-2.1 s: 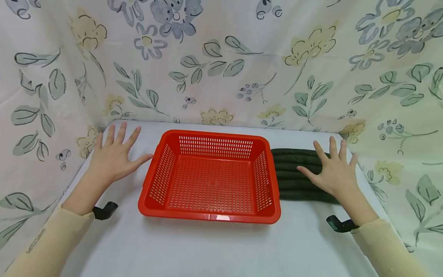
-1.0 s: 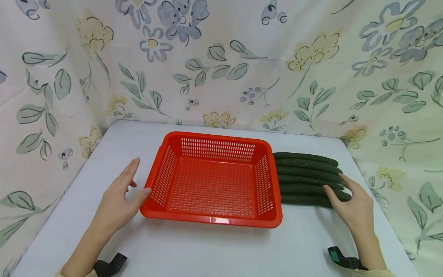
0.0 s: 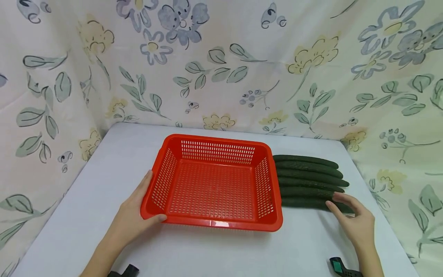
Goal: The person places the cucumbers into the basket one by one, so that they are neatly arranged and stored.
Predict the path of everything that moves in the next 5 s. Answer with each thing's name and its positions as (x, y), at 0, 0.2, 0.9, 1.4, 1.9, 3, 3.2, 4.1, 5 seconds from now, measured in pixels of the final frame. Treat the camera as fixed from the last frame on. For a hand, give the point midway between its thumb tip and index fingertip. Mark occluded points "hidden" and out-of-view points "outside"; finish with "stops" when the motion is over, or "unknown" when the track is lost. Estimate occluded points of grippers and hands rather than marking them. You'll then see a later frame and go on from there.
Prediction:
dark green cucumber: (316, 203) (316, 203) (316, 203) (316, 203) (316, 203) (318, 207) (318, 207) (321, 203) (324, 186)
right hand: (332, 200) (329, 201) (321, 206) (317, 208) (316, 207) (315, 208) (315, 208) (323, 205) (330, 189)

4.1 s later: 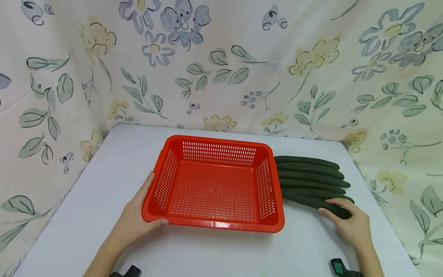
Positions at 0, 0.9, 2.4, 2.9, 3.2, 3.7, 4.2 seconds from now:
dark green cucumber: (323, 204) (325, 187) (287, 147) (268, 134) (257, 130) (233, 128) (222, 134)
right hand: (324, 206) (331, 189) (290, 147) (271, 136) (260, 131) (234, 129) (223, 135)

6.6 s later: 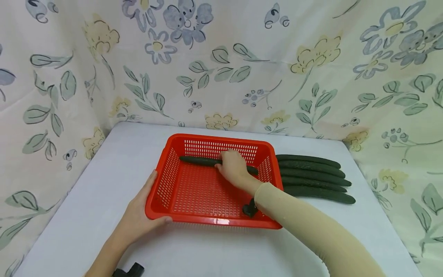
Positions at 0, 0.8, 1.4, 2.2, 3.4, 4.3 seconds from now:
right hand: (217, 164) (223, 154) (250, 155) (302, 174) (322, 192) (316, 195)

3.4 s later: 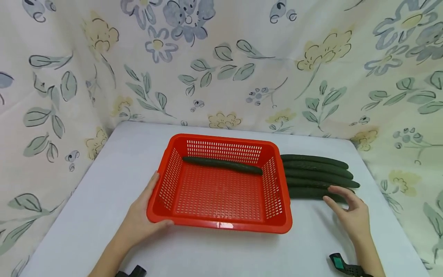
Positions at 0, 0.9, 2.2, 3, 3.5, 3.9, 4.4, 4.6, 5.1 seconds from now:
dark green cucumber: (322, 193) (322, 193) (327, 201) (330, 192) (330, 185) (327, 177) (316, 162) (310, 158) (287, 144)
right hand: (329, 194) (322, 197) (324, 200) (337, 196) (338, 190) (336, 181) (321, 164) (314, 158) (292, 143)

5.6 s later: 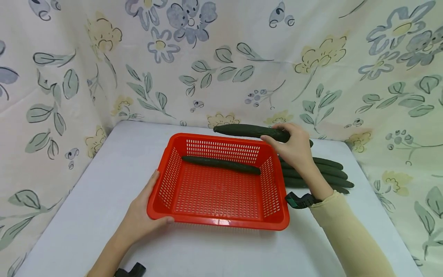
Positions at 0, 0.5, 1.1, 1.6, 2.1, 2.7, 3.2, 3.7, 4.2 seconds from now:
dark green cucumber: (263, 132) (239, 128) (225, 133) (225, 148) (222, 159) (221, 165) (221, 170) stops
right hand: (267, 134) (243, 129) (229, 134) (225, 150) (222, 161) (223, 168) (224, 172) stops

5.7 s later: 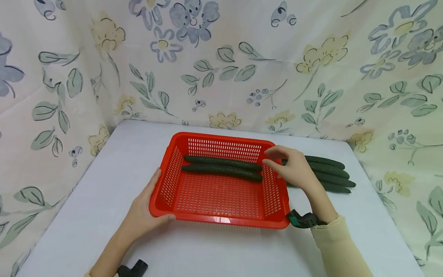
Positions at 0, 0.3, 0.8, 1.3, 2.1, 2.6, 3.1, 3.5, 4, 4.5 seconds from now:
dark green cucumber: (325, 187) (325, 187) (325, 187) (325, 187) (325, 187) (325, 187) (314, 183) (316, 184) (317, 187) (317, 188)
right hand: (264, 159) (278, 158) (297, 167) (309, 174) (321, 183) (322, 184) (315, 188) stops

